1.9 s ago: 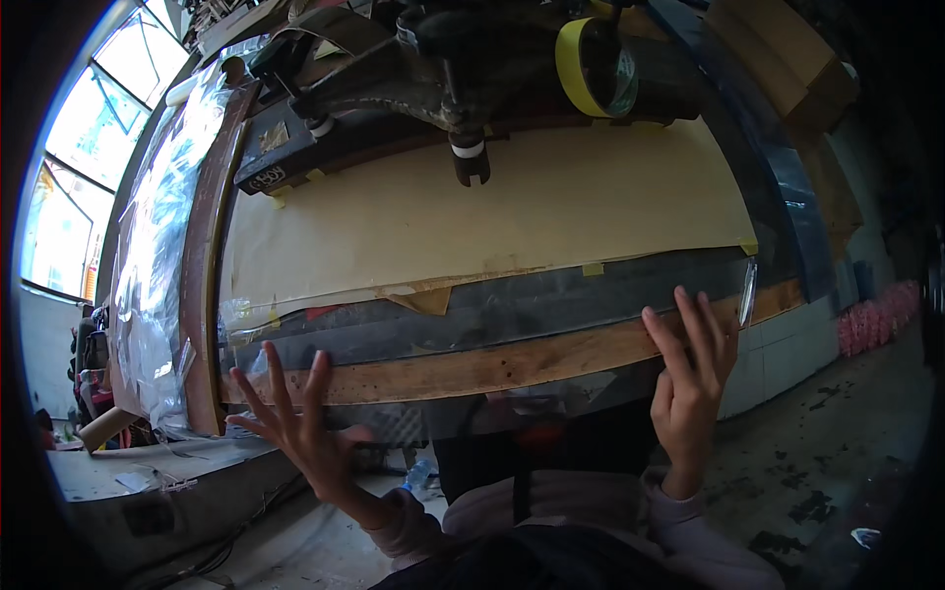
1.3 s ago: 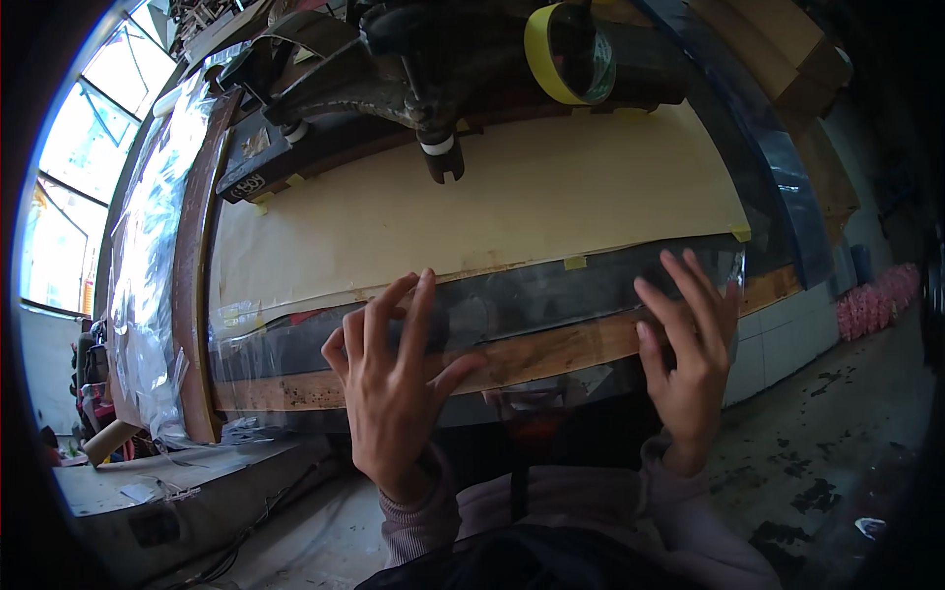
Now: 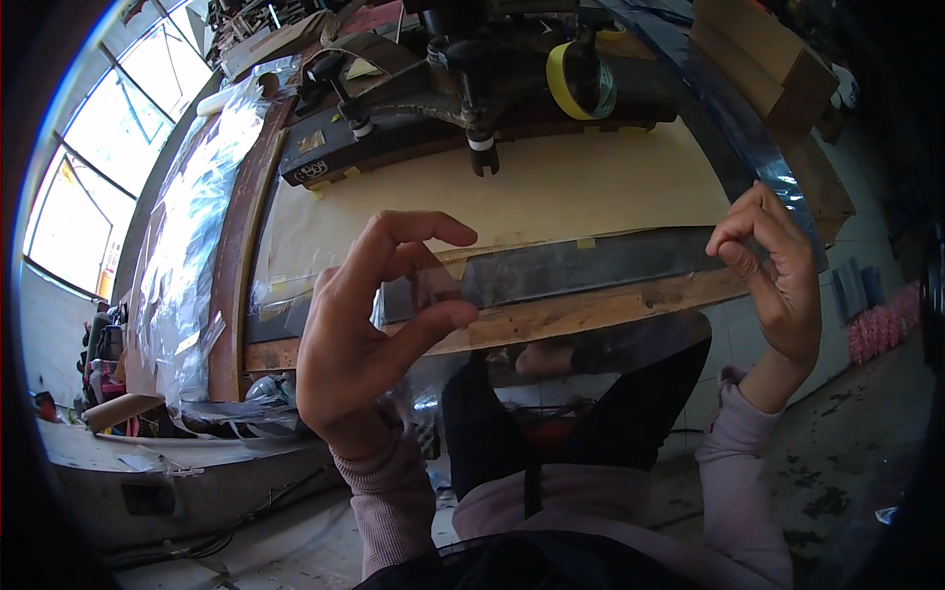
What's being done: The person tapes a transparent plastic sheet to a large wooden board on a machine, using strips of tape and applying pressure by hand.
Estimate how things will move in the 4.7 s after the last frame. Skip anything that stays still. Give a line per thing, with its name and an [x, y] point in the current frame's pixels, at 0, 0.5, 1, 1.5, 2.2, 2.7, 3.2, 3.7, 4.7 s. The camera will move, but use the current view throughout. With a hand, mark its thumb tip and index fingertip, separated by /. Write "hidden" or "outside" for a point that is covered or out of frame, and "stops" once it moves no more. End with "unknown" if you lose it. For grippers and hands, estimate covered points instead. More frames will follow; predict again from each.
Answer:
transparent plastic sheet: [532, 317] [538, 322] [533, 407] [499, 423] [360, 452] hidden hidden hidden hidden
left hand: [471, 311]/[450, 241] [469, 335]/[471, 268] [553, 441]/[551, 414] [444, 414]/[455, 409] [296, 495]/[279, 444] [430, 403]/[413, 377] [404, 297]/[393, 252] [427, 283]/[409, 252] [430, 283]/[410, 254]
right hand: [721, 243]/[723, 251] [719, 263]/[725, 267] [600, 384]/[607, 374] [546, 395]/[548, 387] [502, 443]/[501, 420] [707, 358]/[687, 326] [792, 216]/[812, 222] [800, 225]/[814, 230] [812, 249]/[825, 256]

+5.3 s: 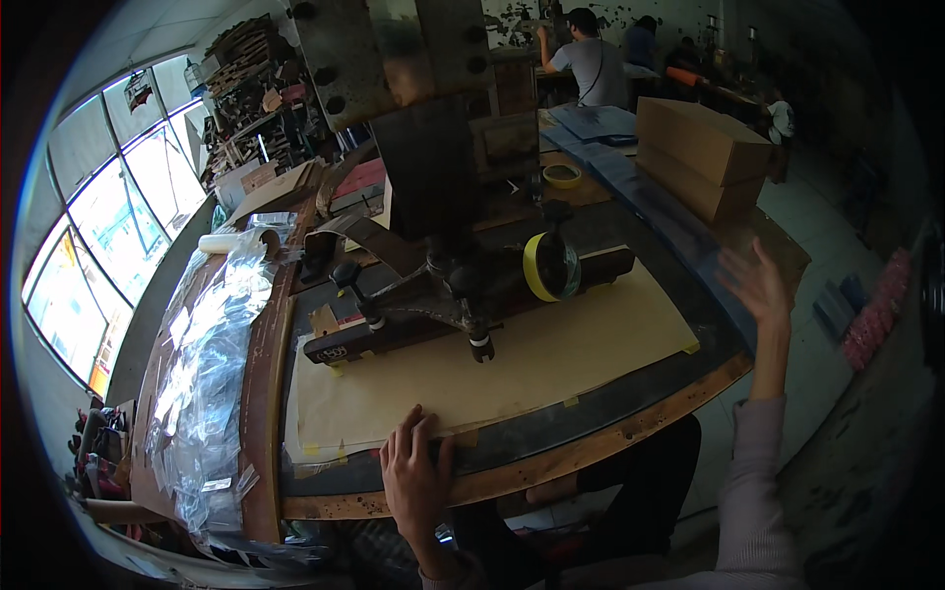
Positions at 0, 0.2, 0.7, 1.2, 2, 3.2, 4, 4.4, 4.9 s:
transparent plastic sheet: [676, 218] [671, 166] [682, 121] [698, 154] [650, 358] [659, 340] [650, 353] [639, 366] [628, 356]
left hand: [445, 441]/[426, 421] [442, 439]/[424, 420] [446, 438]/[427, 418] [447, 437]/[428, 417] [566, 522]/[552, 478] [612, 561]/[643, 534] [610, 535]/[614, 502] [611, 545]/[596, 480] [595, 539]/[625, 508]
right hand: [751, 239]/[740, 241] [755, 115]/[732, 113] [754, 90]/[741, 82] [784, 180]/[765, 161] outside [715, 386]/[733, 339] [711, 442]/[705, 416] [606, 531]/[598, 500] [667, 512]/[627, 470]

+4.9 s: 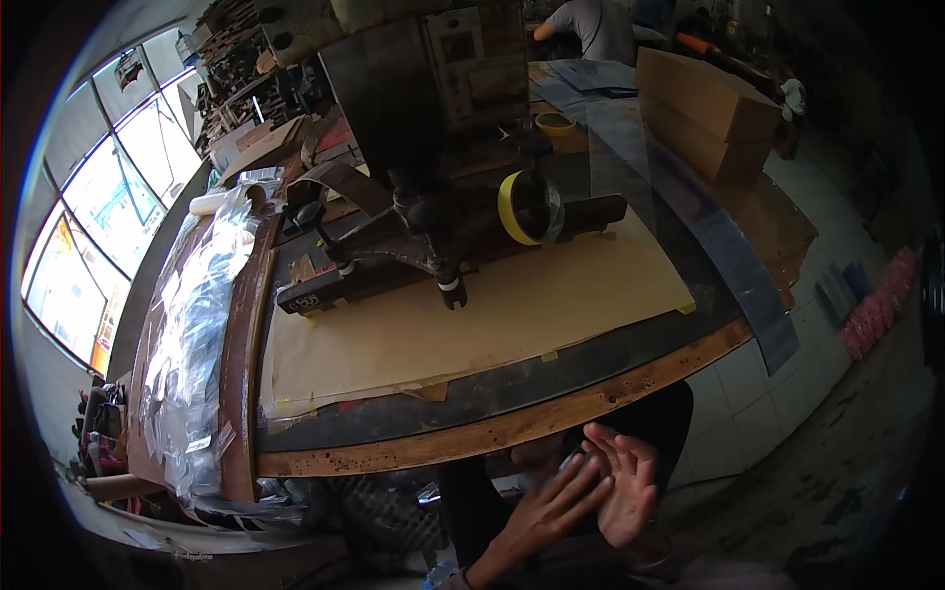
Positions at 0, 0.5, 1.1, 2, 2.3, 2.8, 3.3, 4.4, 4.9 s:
transparent plastic sheet: [617, 310] [610, 310] [607, 317] [608, 343] [608, 333] [601, 326] [611, 308] [599, 323] [583, 332]
left hand: [576, 511]/[609, 480] [543, 526]/[541, 463] [510, 502]/[520, 474] [523, 491]/[538, 507] [521, 484]/[536, 499] [515, 485]/[530, 501] [563, 496]/[553, 495] [555, 505]/[514, 475] [529, 501]/[493, 475]
right hand: [652, 493]/[612, 440] [549, 499]/[547, 454] [498, 562]/[501, 489] [379, 384]/[387, 323] [642, 298]/[666, 271] [588, 292]/[609, 254] [629, 422]/[615, 393] [596, 357]/[611, 316] [637, 247]/[671, 224]

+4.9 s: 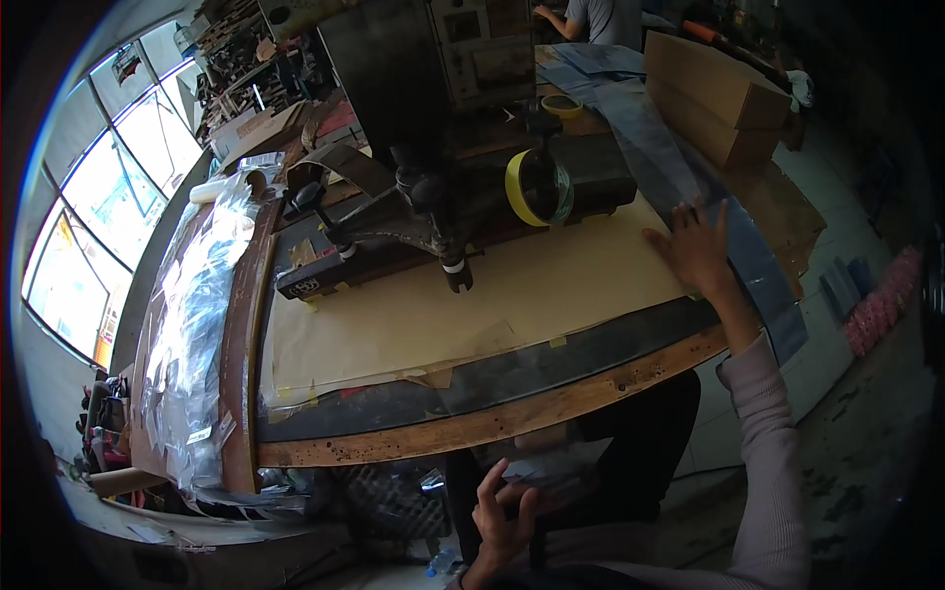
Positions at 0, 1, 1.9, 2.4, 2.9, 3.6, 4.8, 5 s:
transparent plastic sheet: [591, 317] [530, 385] [507, 472] [573, 485] [547, 386] [536, 315] [527, 303] [523, 306]
left hand: [535, 490]/[498, 463] [542, 447]/[494, 390] [532, 547]/[544, 543] [572, 573]/[592, 565] [534, 448]/[544, 421] [538, 394]/[512, 347] [518, 378]/[522, 337] [518, 373]/[522, 334]
right hand: [646, 232]/[681, 210] [587, 433]/[589, 404] [466, 442]/[448, 379] [624, 488]/[576, 512] [660, 425]/[596, 357] [589, 361]/[583, 323] [531, 361]/[532, 311] [529, 358]/[530, 310]

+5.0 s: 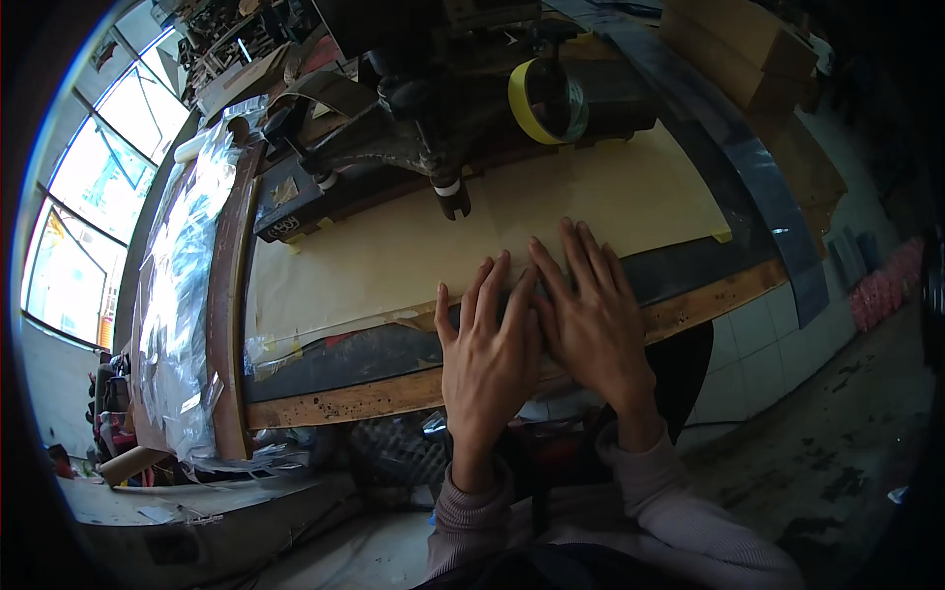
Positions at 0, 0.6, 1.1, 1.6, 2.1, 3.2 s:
right hand: [537, 295]/[539, 242] [533, 287]/[539, 237] [534, 288]/[540, 236] [531, 281]/[535, 231] [529, 269]/[532, 223] [525, 257]/[528, 210]

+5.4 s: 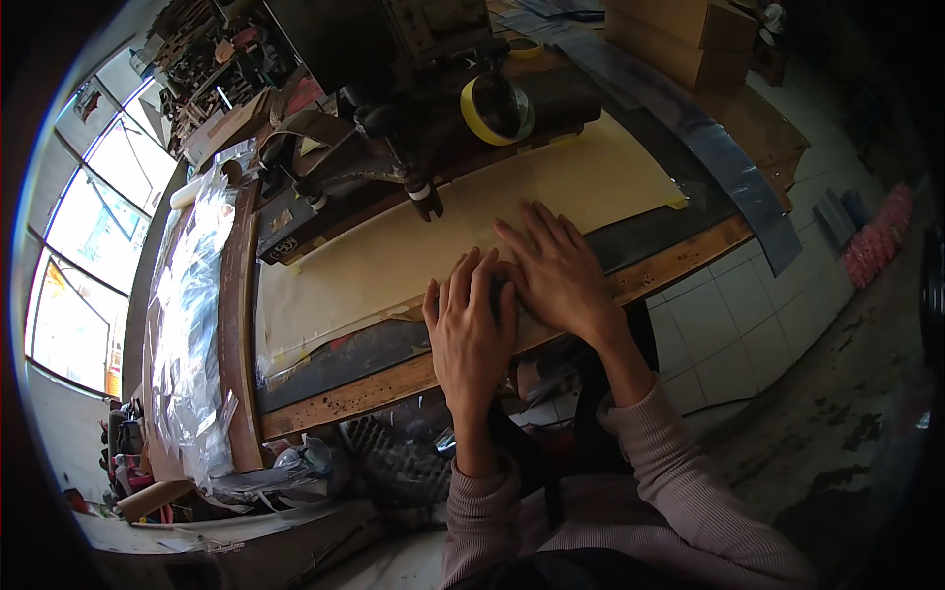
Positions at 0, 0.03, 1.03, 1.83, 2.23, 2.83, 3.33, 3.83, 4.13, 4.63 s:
left hand: [503, 285]/[487, 252] [504, 285]/[488, 252] [505, 284]/[488, 251] [505, 286]/[490, 251] [506, 285]/[489, 251] [508, 286]/[490, 252] [513, 301]/[494, 257] [528, 318]/[505, 270] [537, 324]/[517, 276] [536, 321]/[517, 275]
right hand: [506, 262]/[505, 220] [506, 262]/[505, 220] [496, 251]/[496, 209] [498, 250]/[496, 210] [500, 250]/[495, 208] [502, 249]/[495, 207] [499, 256]/[494, 211] [524, 287]/[514, 245] [534, 301]/[528, 269] [532, 292]/[529, 266]

